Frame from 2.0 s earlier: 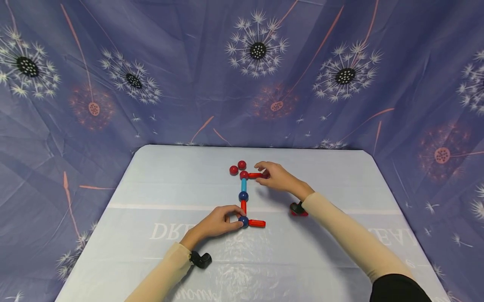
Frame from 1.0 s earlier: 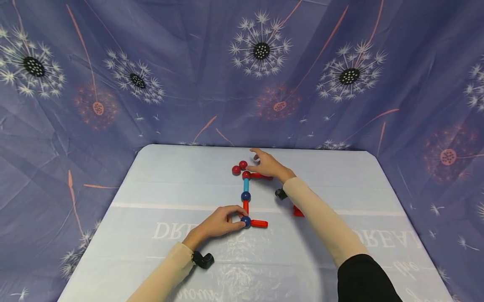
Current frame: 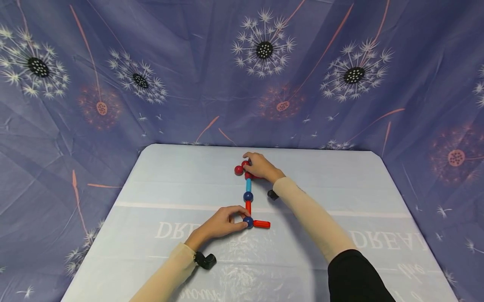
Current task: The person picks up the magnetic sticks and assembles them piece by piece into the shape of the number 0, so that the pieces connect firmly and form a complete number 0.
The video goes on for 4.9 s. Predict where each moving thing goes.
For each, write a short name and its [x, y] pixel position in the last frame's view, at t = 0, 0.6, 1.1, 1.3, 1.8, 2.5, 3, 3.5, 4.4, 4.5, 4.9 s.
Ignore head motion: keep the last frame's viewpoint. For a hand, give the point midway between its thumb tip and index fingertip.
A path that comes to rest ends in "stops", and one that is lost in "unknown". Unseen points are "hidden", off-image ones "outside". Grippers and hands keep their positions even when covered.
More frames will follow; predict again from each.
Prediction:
red magnetic ball: [245, 165] [246, 163] [251, 162] [252, 164] [258, 181] [269, 195] [278, 207] [277, 214] stops
left hand: [249, 224] [249, 223] [250, 219] [251, 216] stops
right hand: [243, 162] [244, 162] [249, 161] [251, 163] [257, 181] [268, 196] [277, 209] [276, 217] stops

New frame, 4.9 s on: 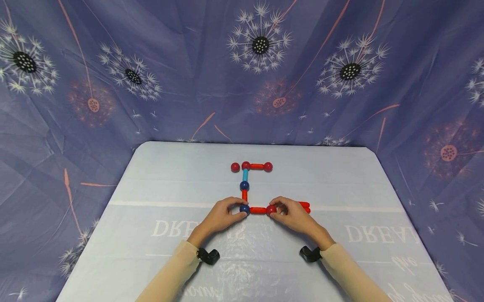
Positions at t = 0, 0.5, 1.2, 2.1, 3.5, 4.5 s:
red magnetic stick: [304, 205] [304, 205] [304, 205] [301, 204] [284, 195] [275, 196]
right hand: [271, 213] [276, 204] [299, 197] [299, 205] [284, 191] [275, 193]

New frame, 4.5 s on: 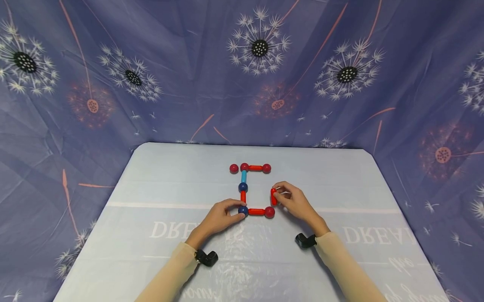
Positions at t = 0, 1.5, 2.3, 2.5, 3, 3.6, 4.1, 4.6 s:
left hand: [245, 212] [245, 212] [245, 212] [243, 206] [227, 176] [232, 168] stops
right hand: [274, 194] [271, 210] [271, 214] stops

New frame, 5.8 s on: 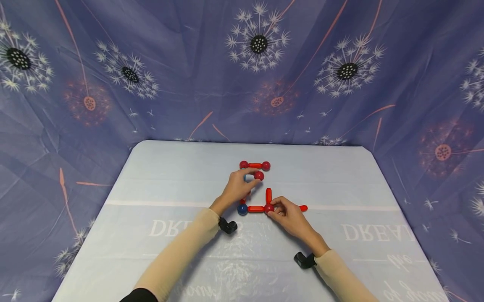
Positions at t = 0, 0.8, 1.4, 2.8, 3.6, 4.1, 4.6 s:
red magnetic ball: [259, 176] [265, 180] [267, 184] stops
red magnetic stick: [303, 208] [303, 208] [303, 208] [303, 208] [299, 211] [299, 208] [294, 201]
left hand: [260, 176] [265, 180] [268, 183] [244, 183] stops
right hand: [270, 212] [270, 212] [270, 212] [272, 210] [296, 216] [297, 212] [292, 203]

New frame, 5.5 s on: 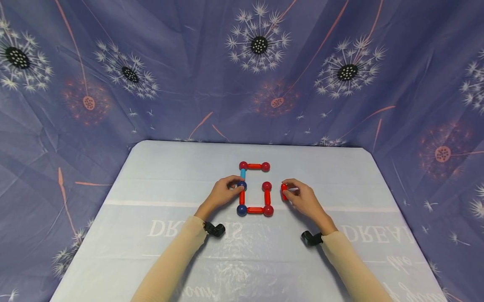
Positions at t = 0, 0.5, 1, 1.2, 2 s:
red magnetic stick: [284, 192] [278, 182] [271, 174] [270, 175] [267, 175]
right hand: [284, 189] [278, 178] [272, 170] [271, 170] [267, 172]

